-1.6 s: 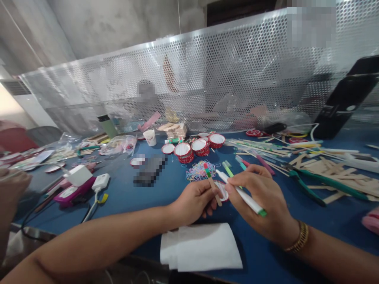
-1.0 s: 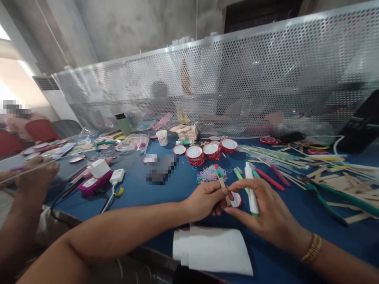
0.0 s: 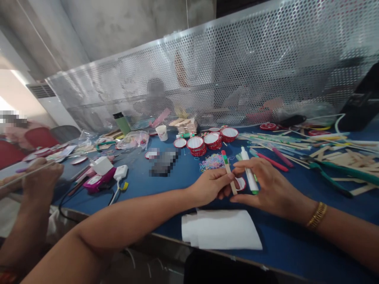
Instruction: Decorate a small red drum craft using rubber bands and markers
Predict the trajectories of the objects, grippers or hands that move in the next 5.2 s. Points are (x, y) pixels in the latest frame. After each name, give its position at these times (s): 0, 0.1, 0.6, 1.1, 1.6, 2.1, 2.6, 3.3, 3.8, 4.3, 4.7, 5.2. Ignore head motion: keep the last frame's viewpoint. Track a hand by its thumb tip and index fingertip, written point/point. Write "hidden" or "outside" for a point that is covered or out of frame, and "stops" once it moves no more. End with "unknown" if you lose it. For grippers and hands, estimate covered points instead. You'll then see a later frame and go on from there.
white marker with green end: (249, 171) (250, 170) (249, 170) (262, 174) (264, 179) (258, 180) (258, 182) (257, 181) (256, 181) (254, 181) (258, 176) (253, 180)
left hand: (239, 173)/(235, 188) (240, 176)/(234, 192) (243, 190)/(239, 195) (243, 181)/(237, 188) (241, 178)/(237, 182) (246, 181)/(237, 188) (247, 180)/(237, 188) (246, 179)/(235, 185) stops
right hand: (232, 195)/(235, 168) (231, 195)/(235, 168) (232, 194)/(236, 167) (256, 178)/(243, 163) (253, 176)/(252, 174) (251, 178)/(250, 176) (250, 181)/(249, 181) (250, 177)/(250, 178) (250, 179)/(249, 179) (248, 179)/(246, 178) (251, 174)/(252, 175) (249, 177)/(247, 177)

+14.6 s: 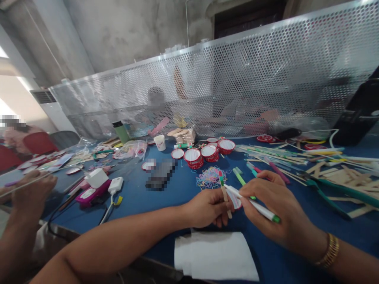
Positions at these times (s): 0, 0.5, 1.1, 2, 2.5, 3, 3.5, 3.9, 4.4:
left hand: (235, 204)/(233, 210) (236, 204)/(235, 209) (238, 205)/(231, 212) (230, 208)/(232, 210) (222, 213)/(233, 211) (229, 209)/(233, 213) (224, 211)/(233, 211) stops
right hand: (244, 200)/(243, 202) (246, 199)/(245, 203) (245, 198)/(242, 202) (244, 203)/(239, 206) (244, 203)/(238, 205) (242, 204)/(234, 200) (242, 202)/(235, 201) (242, 205)/(232, 199) (242, 204)/(231, 197)

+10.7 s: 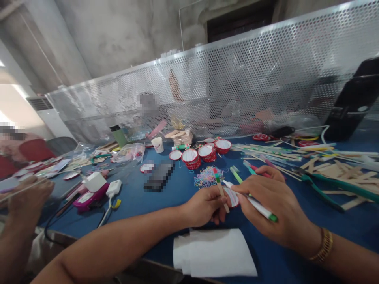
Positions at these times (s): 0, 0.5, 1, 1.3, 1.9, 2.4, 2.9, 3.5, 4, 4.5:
right hand: (241, 196)/(236, 196) (241, 195)/(235, 192) (242, 196)/(235, 193) (241, 195)/(231, 192) (239, 195)/(232, 188) (241, 194)/(233, 189) (239, 196)/(241, 198) (238, 197)/(238, 198) (238, 196)/(239, 198) (239, 195)/(241, 196)

